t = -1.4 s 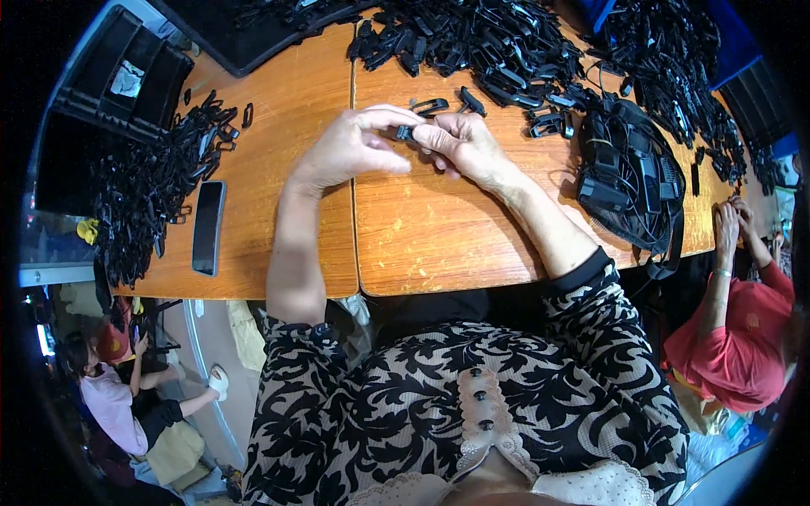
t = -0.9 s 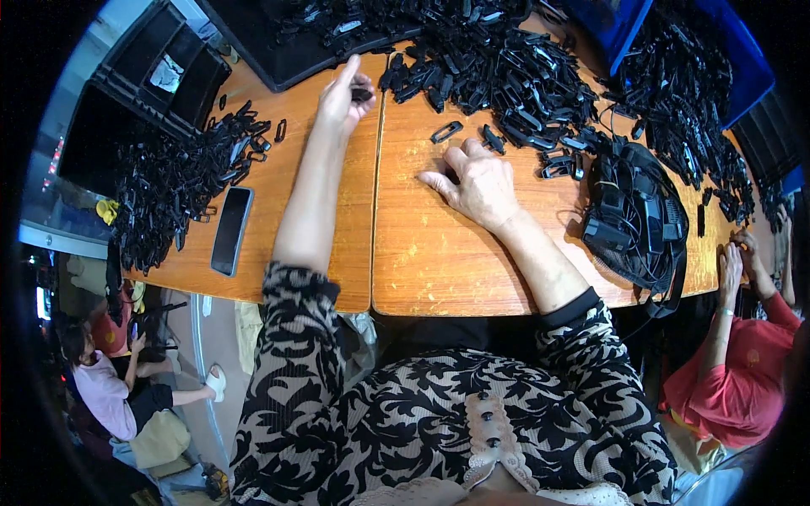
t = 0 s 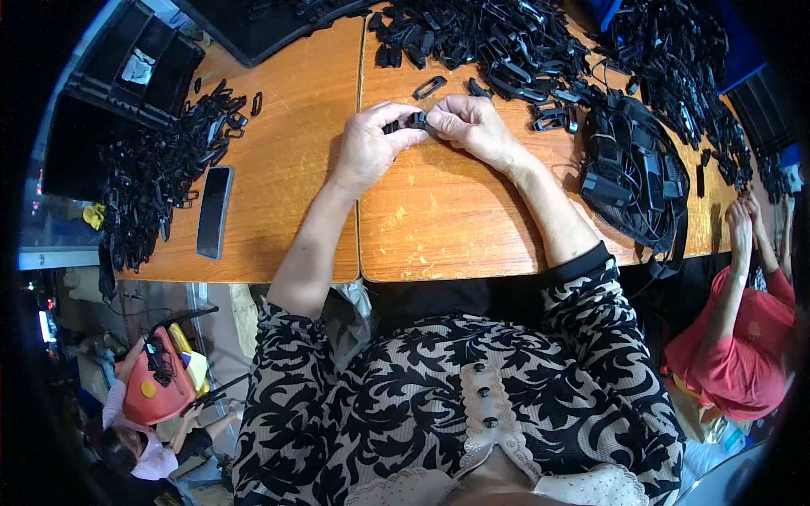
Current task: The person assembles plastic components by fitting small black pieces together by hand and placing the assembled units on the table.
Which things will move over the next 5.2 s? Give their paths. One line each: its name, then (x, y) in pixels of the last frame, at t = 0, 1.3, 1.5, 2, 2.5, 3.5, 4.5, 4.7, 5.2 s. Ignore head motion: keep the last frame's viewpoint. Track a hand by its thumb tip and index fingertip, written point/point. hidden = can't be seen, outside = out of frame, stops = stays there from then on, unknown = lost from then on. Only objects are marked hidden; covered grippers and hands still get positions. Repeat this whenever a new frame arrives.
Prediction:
black plastic clip body: (405, 123) (398, 140) stops
black plastic loop frame: (429, 87) (424, 93) (421, 105) (433, 106) (439, 114) hidden hidden hidden hidden
black plastic clip body: hidden hidden hidden (401, 90) (423, 108) (421, 121) (412, 120) (422, 130) (406, 142)
left hand: (422, 135)/(423, 117) (384, 111)/(395, 88) (378, 61)/(389, 43) (404, 104)/(397, 89) (434, 129)/(433, 107) (418, 146)/(429, 123) (413, 143)/(418, 126) (410, 145)/(411, 130) (428, 137)/(421, 97)
right hand: (427, 113)/(429, 126) (440, 111)/(431, 86) (430, 114)/(436, 102) (436, 115)/(447, 104) (438, 102)/(440, 110) (419, 126)/(424, 140) (410, 121)/(436, 143) (431, 99)/(443, 115) (371, 95)/(376, 73)

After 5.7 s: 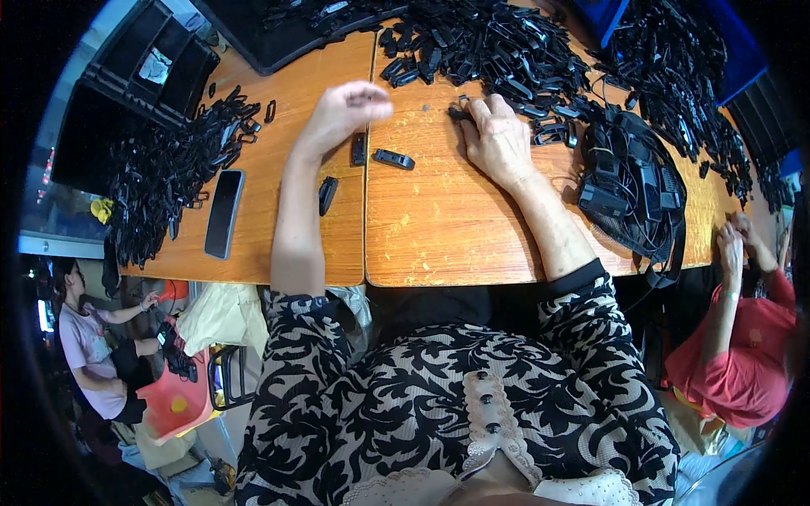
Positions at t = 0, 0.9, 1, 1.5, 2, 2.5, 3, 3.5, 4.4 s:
black plastic loop frame: (459, 114) (441, 125) (443, 119) (440, 126) (426, 138) hidden hidden hidden hidden
black plastic clip body: hidden (411, 118) (409, 116) (414, 127) (415, 134) (417, 143) (413, 153) (371, 144) hidden
black plastic loop frame: (444, 117) (444, 117) (444, 117) (444, 117) (444, 117) (444, 117) (444, 117) (446, 120) (417, 140)
black plastic clip body: hidden hidden hidden hidden hidden hidden hidden (370, 61) (434, 122)
left hand: (392, 115)/(389, 102) (417, 129)/(420, 112) (413, 127)/(418, 107) (425, 143)/(423, 121) (423, 149)/(423, 132) (408, 157)/(416, 137) (403, 168)/(412, 149) (382, 71)/(371, 59) (438, 139)/(427, 123)
right hand: (466, 123)/(476, 112) (453, 121)/(470, 123) (452, 118)/(477, 128) (447, 130)/(442, 126) (420, 133)/(433, 154) (415, 160)/(436, 171) (411, 162)/(440, 175) (443, 138)/(446, 129) (450, 123)/(447, 135)

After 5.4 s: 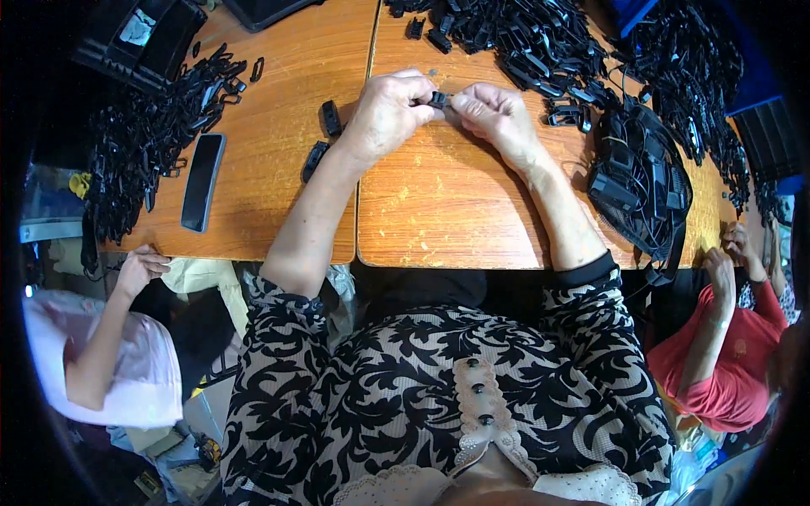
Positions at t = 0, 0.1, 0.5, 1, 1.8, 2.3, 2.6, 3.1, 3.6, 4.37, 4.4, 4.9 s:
black plastic clip body: (434, 99) (434, 99) (431, 99) (431, 110) (402, 112) (405, 147) (404, 161) stops
black plastic loop frame: hidden hidden hidden hidden (482, 76) (449, 91) (446, 106) hidden hidden hidden hidden hidden
black plastic clip body: hidden hidden (417, 26) (417, 26) (410, 30) (436, 90) (436, 95) (433, 100) (428, 114) (379, 129) stops
black plastic loop frame: hidden hidden hidden hidden hidden (490, 77) (490, 77) (490, 77) (490, 77) (465, 86) (463, 84) (457, 106)
black plastic clip body: hidden hidden hidden hidden hidden hidden hidden hidden hidden (441, 69) (438, 75) (442, 99)
left hand: (439, 114)/(429, 103) (437, 113)/(426, 103) (434, 112)/(430, 104) (435, 126)/(426, 111) (399, 32)/(419, 21) (431, 104)/(433, 77) (427, 108)/(438, 92) (421, 113)/(433, 94) (404, 119)/(414, 102) (437, 84)/(426, 72) (439, 87)/(428, 75) (440, 116)/(444, 95)
right hand: (454, 98)/(453, 113) (449, 96)/(452, 115) (435, 98)/(451, 118) (437, 111)/(447, 131) (493, 84)/(502, 75) (453, 88)/(449, 104) (442, 95)/(444, 115) (442, 90)/(434, 90) (436, 103)/(450, 102) (458, 93)/(459, 101) (460, 88)/(458, 101) (455, 95)/(452, 111)

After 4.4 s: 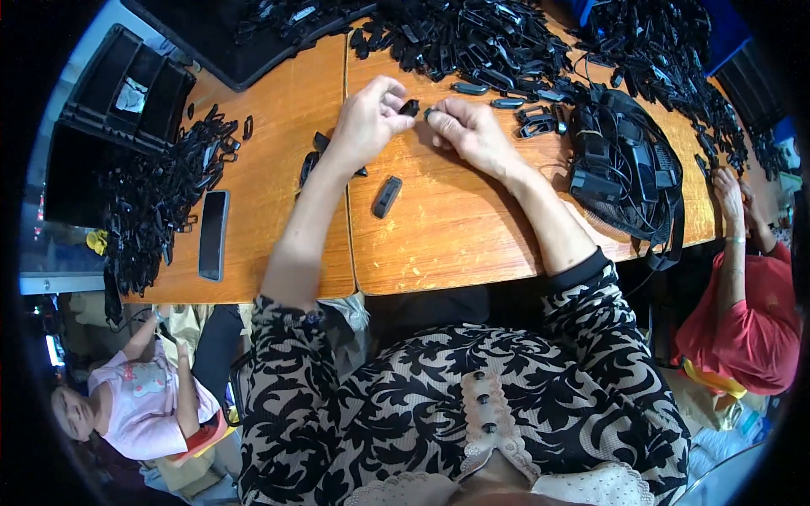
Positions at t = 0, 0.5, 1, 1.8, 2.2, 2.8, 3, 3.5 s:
black plastic loop frame: (430, 114) (427, 136) hidden hidden hidden hidden hidden hidden
black plastic clip body: (409, 109) (410, 133) (414, 138) (375, 164) stops
black plastic loop frame: hidden hidden hidden (467, 90) (449, 101) (428, 122) (430, 121) (415, 130)
black plastic clip body: hidden hidden hidden hidden hidden (377, 107) (388, 116) (402, 135)
left hand: (412, 120)/(400, 110) (417, 148)/(417, 127) (417, 147)/(424, 127) (372, 141)/(382, 108) (389, 45)/(381, 29) (376, 117)/(372, 94) (385, 126)/(384, 103) (397, 135)/(413, 110)
right hand: (428, 118)/(430, 130) (424, 126)/(425, 142) (416, 137)/(433, 155) (466, 106)/(475, 89) (454, 109)/(461, 102) (429, 133)/(436, 123) (429, 127)/(430, 120) (416, 130)/(422, 140)

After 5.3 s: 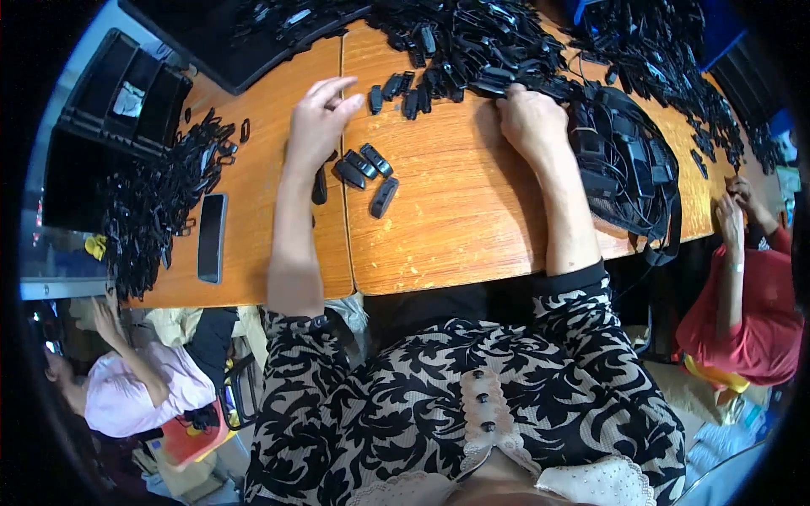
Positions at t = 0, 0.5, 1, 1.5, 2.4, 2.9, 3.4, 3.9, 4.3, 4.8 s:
black plastic clip body: (376, 99) (378, 117) (395, 127) (381, 112) (405, 133) (403, 138) (384, 155) (383, 170) stops
black plastic clip body: hidden hidden hidden hidden hidden hidden hidden (383, 90) (375, 110) (393, 127)
black plastic loop frame: hidden hidden hidden hidden hidden hidden hidden (432, 121) (439, 138) (439, 131)
left hand: (362, 116)/(360, 101) (380, 133)/(380, 106) (407, 143)/(408, 125) (402, 120)/(396, 111) (420, 150)/(414, 126) (415, 152)/(420, 130) (392, 173)/(405, 151) (381, 79)/(370, 71) (368, 117)/(371, 101) (395, 143)/(394, 121)
right hand: (493, 102)/(510, 105) (426, 109)/(432, 107) (419, 141)/(416, 124) (415, 128)/(423, 114) (419, 128)/(425, 146) (407, 136)/(427, 153) (392, 159)/(412, 168) (414, 131)/(439, 114) (430, 140)/(445, 131) (438, 135)/(431, 120)

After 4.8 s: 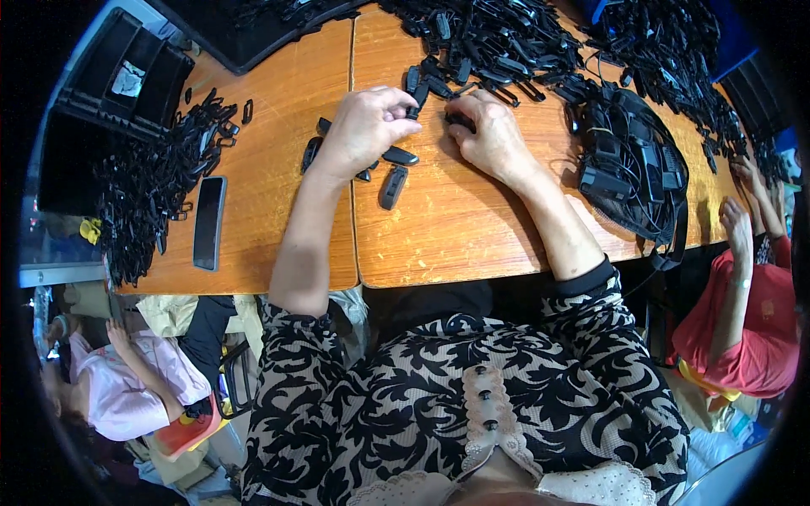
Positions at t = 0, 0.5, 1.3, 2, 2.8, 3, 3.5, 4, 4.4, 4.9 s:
black plastic clip body: (411, 113) (430, 119) (427, 140) (389, 130) hidden hidden hidden hidden hidden hidden
black plastic clip body: hidden hidden hidden (418, 97) (429, 114) (428, 116) (425, 119) (410, 130) (413, 152) (413, 152)
black plastic clip body: hidden hidden hidden (412, 77) (412, 77) (412, 77) (412, 77) (412, 77) (412, 77) (423, 110)
left hand: (412, 130)/(413, 107) (435, 134)/(432, 116) (421, 151)/(434, 132) (392, 135)/(393, 101) (416, 115)/(422, 105) (414, 116)/(422, 111) (418, 116)/(426, 109) (405, 123)/(422, 117) (407, 67)/(392, 59) (425, 124)/(425, 101)
right hand: (457, 125)/(450, 109) (436, 116)/(448, 127) (427, 145)/(434, 157) (443, 103)/(465, 86) (439, 110)/(441, 121) (438, 110)/(441, 125) (428, 116)/(447, 129) (415, 135)/(429, 146) (485, 86)/(509, 100) (450, 105)/(450, 103)

